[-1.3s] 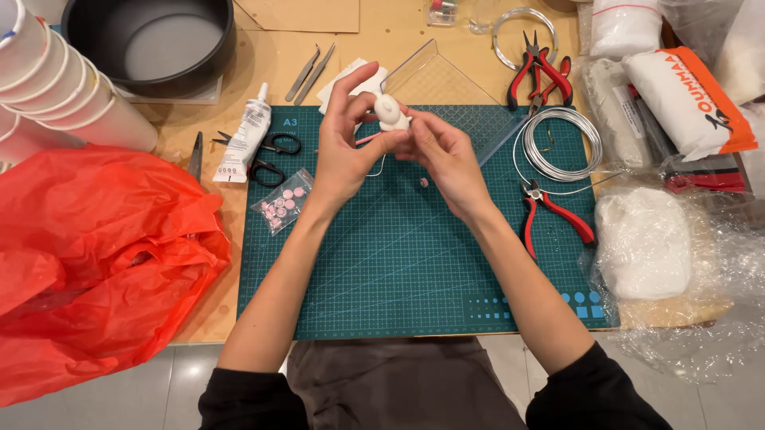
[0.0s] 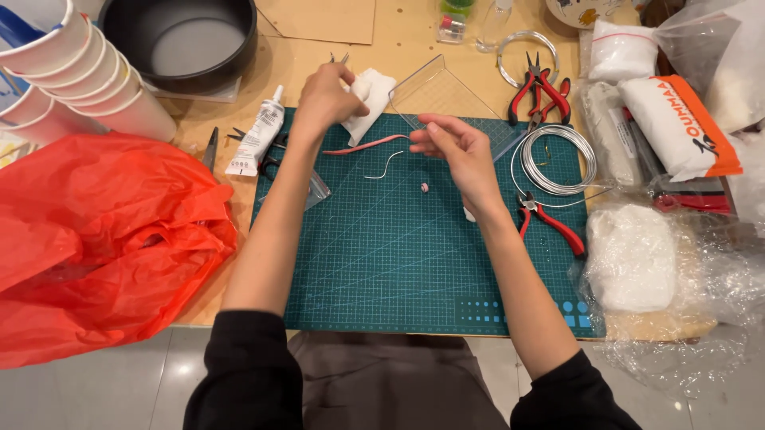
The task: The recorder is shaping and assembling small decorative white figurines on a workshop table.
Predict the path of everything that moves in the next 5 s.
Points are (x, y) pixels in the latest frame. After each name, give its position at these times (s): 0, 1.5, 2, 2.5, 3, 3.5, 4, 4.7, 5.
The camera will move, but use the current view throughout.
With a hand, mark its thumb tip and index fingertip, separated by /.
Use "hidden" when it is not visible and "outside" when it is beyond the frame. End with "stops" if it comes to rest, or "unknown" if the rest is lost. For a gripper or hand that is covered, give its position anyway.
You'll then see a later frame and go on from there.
white clay figurine: (361, 91) (428, 96) (424, 100) (423, 96) (427, 95) (362, 89) (356, 97) (379, 108) (379, 108)
short bent piece of wire: (386, 166) (386, 166) (386, 166) (386, 166) (386, 166) (386, 166) (386, 166) (386, 166) (405, 186)
left hand: (365, 109)/(350, 79) (411, 101)/(423, 81) (414, 107)/(421, 93) (419, 112)/(414, 77) (431, 119)/(413, 68) (369, 98)/(342, 73) (363, 99)/(336, 84) (365, 122)/(358, 116) (400, 165)/(396, 158)
right hand: (432, 126)/(419, 118) (450, 116)/(453, 101) (442, 119)/(444, 108) (452, 116)/(450, 103) (449, 117)/(448, 108) (449, 111)/(440, 101) (441, 112)/(430, 105) (461, 117)/(457, 110) (460, 166)/(457, 157)

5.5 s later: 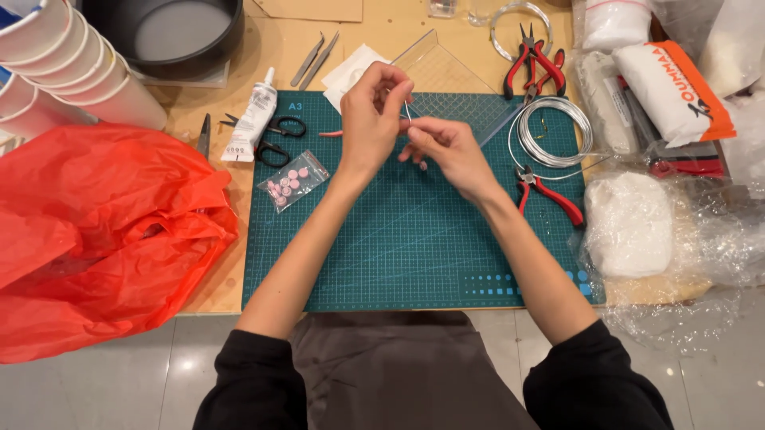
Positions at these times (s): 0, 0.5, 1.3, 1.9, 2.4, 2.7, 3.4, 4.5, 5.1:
short bent piece of wire: (408, 112) (382, 113) (398, 119) (398, 123) (405, 109) (406, 108) (412, 109) (431, 130) (432, 130)
left hand: (409, 85)/(405, 86) (393, 91)/(395, 96) (400, 107)/(407, 106) (405, 116)/(408, 120) (413, 124)/(415, 128) (412, 121)/(411, 129) (407, 116)/(409, 121) (424, 138)/(424, 146) (430, 139)/(428, 146)
right hand: (412, 131)/(395, 130) (401, 148)/(393, 162) (404, 146)/(391, 145) (405, 153)/(395, 157) (407, 149)/(396, 151) (404, 152)/(394, 146) (405, 148)/(392, 144) (445, 119)/(432, 116) (442, 123)/(435, 120)

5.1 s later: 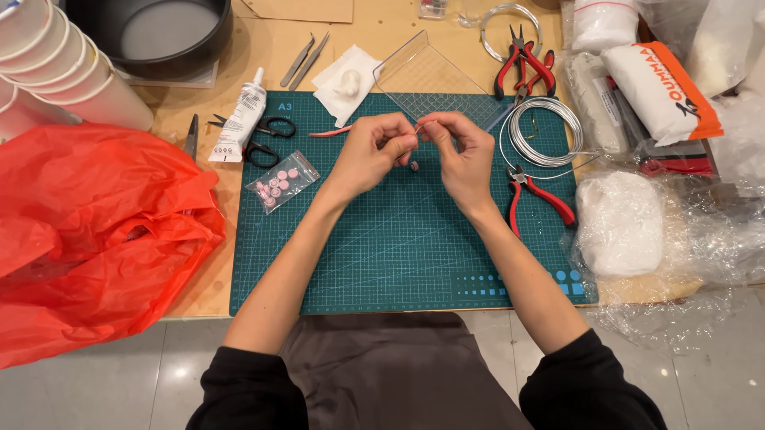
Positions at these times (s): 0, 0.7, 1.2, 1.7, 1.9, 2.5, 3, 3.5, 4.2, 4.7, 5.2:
short bent piece of wire: (417, 130) (428, 132) (426, 131) (422, 166) stops
small piece of white clay: (464, 185) (464, 185) (464, 185) (469, 185) (427, 233) (420, 190) (438, 127) (450, 122) (449, 124) (455, 132) (470, 116)
left hand: (418, 139)/(416, 147) (420, 150)/(419, 153) (415, 151)/(413, 148) (392, 160)/(390, 146) (449, 173)/(450, 162) (404, 192)/(413, 176) (443, 120)/(439, 117) (447, 139)/(450, 106) (451, 138)/(459, 99) (465, 150)/(457, 120) (451, 132)/(450, 109)
right hand: (430, 123)/(422, 121) (446, 114)/(438, 112) (443, 116)/(436, 107) (470, 191)/(476, 179) (467, 188)/(467, 166) (412, 200)/(412, 193) (472, 112)/(442, 146) (456, 118)/(436, 129) (460, 116)/(433, 117) (471, 119)/(435, 135) (481, 119)/(463, 111)

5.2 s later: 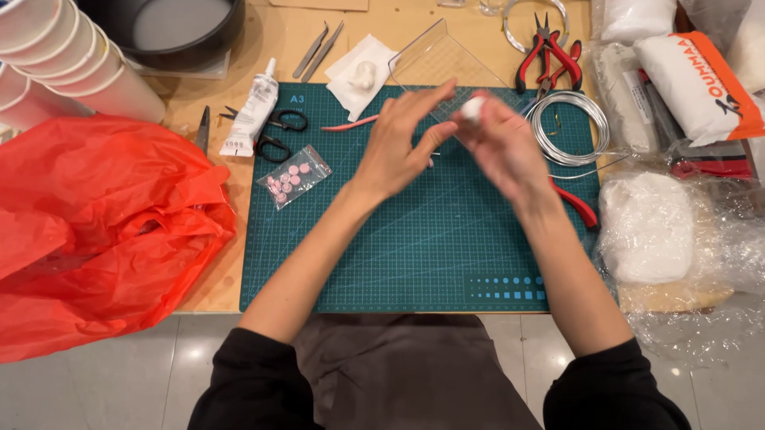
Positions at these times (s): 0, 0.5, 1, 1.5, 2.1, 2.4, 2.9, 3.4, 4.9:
small piece of white clay: (472, 109) (489, 108) (469, 122) (456, 137) (426, 124) (448, 131) (435, 130) (462, 114) (473, 124)
left hand: (450, 126)/(450, 101) (370, 123)/(384, 114) (403, 111)/(397, 95) (455, 153)/(460, 124) (421, 98)/(425, 111) (445, 115)/(461, 99) (437, 122)/(438, 117) (420, 148)/(415, 143) (372, 77)/(379, 74)
right hand: (484, 112)/(465, 103) (492, 102)/(480, 110) (490, 109)/(478, 153) (476, 107)/(435, 120) (452, 119)/(407, 130) (445, 133)/(423, 132) (439, 134)/(425, 141) (464, 119)/(444, 109) (472, 122)/(453, 106)

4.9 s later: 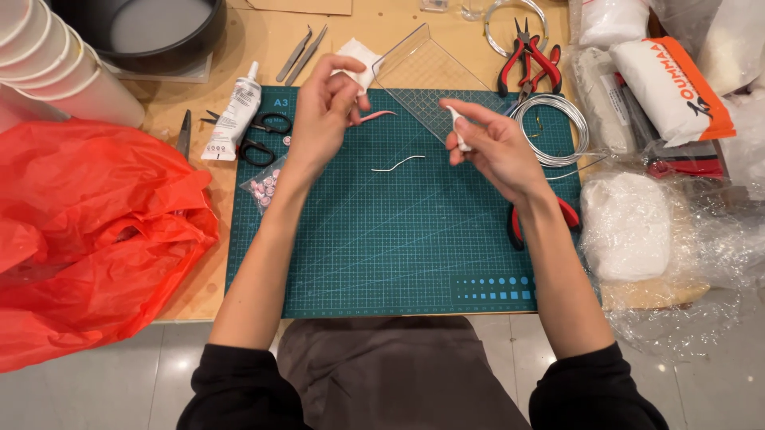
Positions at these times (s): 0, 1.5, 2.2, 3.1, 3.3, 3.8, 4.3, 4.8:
short bent piece of wire: (398, 164) (433, 133) (440, 124) (442, 124) (445, 121) (451, 121) (453, 120) (447, 123)
small piece of white clay: (459, 127) (417, 115) (430, 136) (424, 133) (429, 131) (432, 128) (433, 129) (427, 131)
leftover lump of white clay: hidden (466, 142) (460, 160) (464, 157) (462, 157) (477, 142) (476, 143) (469, 147)
left hand: (358, 81)/(365, 78) (410, 126)/(409, 88) (428, 141)/(417, 129) (418, 138)/(420, 124) (418, 136)/(418, 127) (422, 131)/(427, 118) (424, 134)/(421, 126) (422, 137)/(426, 121)
right hand: (458, 124)/(439, 109) (440, 133)/(430, 132) (439, 135)/(429, 137) (443, 129)/(432, 126) (446, 128)/(431, 124) (450, 128)/(442, 120) (451, 128)/(441, 123) (445, 128)/(436, 126)

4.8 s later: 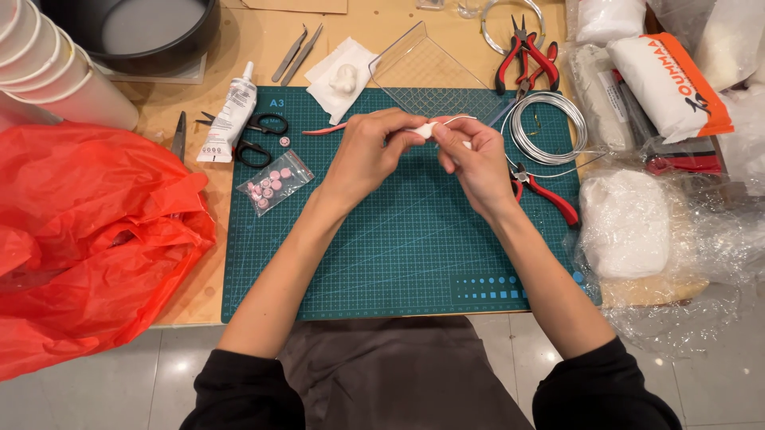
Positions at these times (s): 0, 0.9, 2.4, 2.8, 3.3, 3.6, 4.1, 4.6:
short bent piece of wire: (445, 123) (425, 136) (445, 124) (450, 125) (455, 125) (450, 120) (454, 116) (457, 119)
small piece of white clay: (424, 130) (403, 135) (453, 115) (459, 113) (463, 115) (460, 110) (464, 107) (468, 109)
leftover lump of white clay: (466, 146) (468, 150) (480, 141) stops
left hand: (419, 136)/(423, 120) (416, 139)/(418, 126) (441, 143)/(444, 143) (443, 141)/(448, 139) (440, 140)/(448, 143) (429, 126)/(441, 134) (437, 133)/(440, 130) (436, 129)/(447, 136)
right hand: (442, 127)/(433, 124) (433, 136)/(430, 136) (447, 121)/(434, 117) (460, 108)/(444, 114) (462, 122)/(449, 123) (466, 117)/(441, 106) (455, 116)/(445, 113) (460, 115)/(450, 119)

